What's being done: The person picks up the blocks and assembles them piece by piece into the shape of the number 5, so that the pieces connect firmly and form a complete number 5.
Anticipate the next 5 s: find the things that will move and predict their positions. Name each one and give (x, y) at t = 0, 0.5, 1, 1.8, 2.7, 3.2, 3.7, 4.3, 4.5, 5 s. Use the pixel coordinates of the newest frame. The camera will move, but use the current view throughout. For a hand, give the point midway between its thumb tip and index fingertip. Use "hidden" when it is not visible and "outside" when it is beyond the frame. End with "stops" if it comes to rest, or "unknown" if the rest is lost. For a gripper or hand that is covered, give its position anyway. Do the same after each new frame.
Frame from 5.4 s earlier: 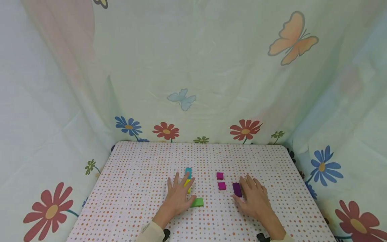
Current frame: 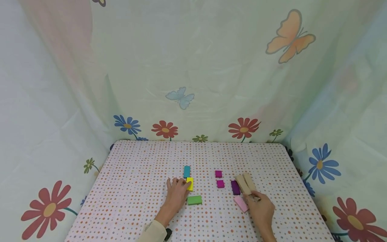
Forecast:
long plain wooden block: (243, 185) (232, 184) (218, 188) (211, 188) (210, 188) (209, 187) (207, 184) (205, 182) stops
right hand: (258, 193) (247, 191) (232, 193) (224, 194) (223, 193) (222, 193) (221, 189) (220, 185) (221, 184) (221, 181)

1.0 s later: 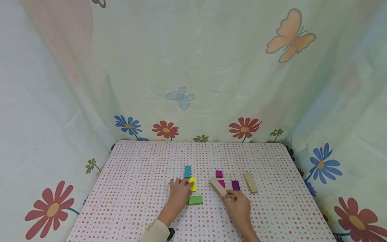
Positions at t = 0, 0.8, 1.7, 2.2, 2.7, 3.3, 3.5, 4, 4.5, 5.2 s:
long plain wooden block: (218, 188) (212, 188) (210, 187) (209, 187) (207, 184) (206, 182) (206, 181) (207, 179) stops
left hand: (202, 187) (202, 187) (202, 187) (201, 187) (202, 187) (202, 186) (203, 186) (203, 185) (203, 184) (197, 176)
right hand: (233, 193) (225, 194) (224, 193) (223, 193) (221, 189) (221, 185) (221, 184) (221, 181) (222, 180) (240, 176)

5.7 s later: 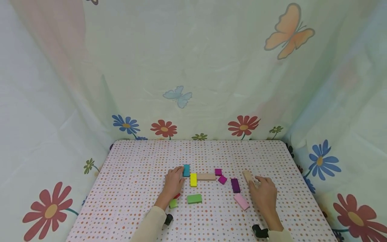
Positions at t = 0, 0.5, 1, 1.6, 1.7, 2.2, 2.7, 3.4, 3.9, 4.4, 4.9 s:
teal rectangular block: (186, 170) (187, 170) (186, 171) (185, 172) (185, 172) (184, 173) (187, 179) (189, 188) (191, 191) (193, 194) (194, 195)
long plain wooden block: (249, 179) (249, 179) (249, 180) (250, 180) (250, 180) (249, 177) (232, 181) (214, 191) stops
left hand: (193, 172) (194, 170) (195, 170) (193, 171) (193, 171) (192, 173) (195, 178) (198, 187) (199, 191) (201, 194) (202, 196)
right hand: (261, 179) (262, 184) (261, 186) (262, 188) (262, 187) (261, 185) (245, 188) (229, 195) stops

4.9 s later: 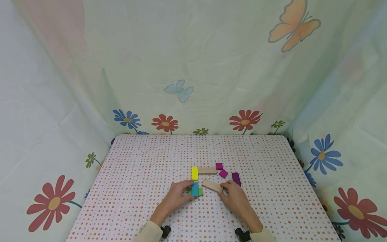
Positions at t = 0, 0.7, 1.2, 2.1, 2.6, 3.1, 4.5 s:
green rectangular block: (199, 192) (198, 196) (198, 195) (198, 195) (199, 198) stops

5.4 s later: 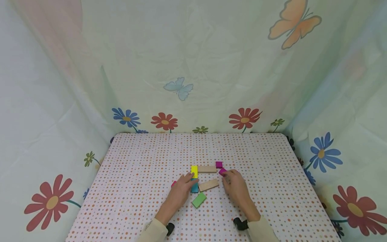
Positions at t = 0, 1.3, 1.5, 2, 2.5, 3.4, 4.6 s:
magenta square block: (223, 172) (222, 175) (222, 175) (222, 178) stops
right hand: (232, 176) (233, 176) (233, 178) (232, 180) (231, 181) (231, 181) (231, 164)

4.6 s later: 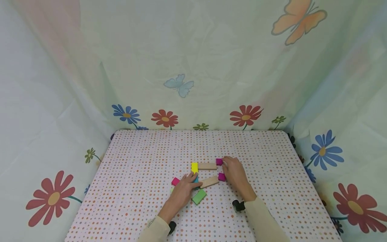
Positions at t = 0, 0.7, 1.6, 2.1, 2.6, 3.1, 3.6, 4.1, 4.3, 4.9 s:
right hand: (231, 161) (228, 162) (230, 163) (231, 165) (230, 167) (229, 167) (233, 167) (244, 171) (245, 172) (245, 177)

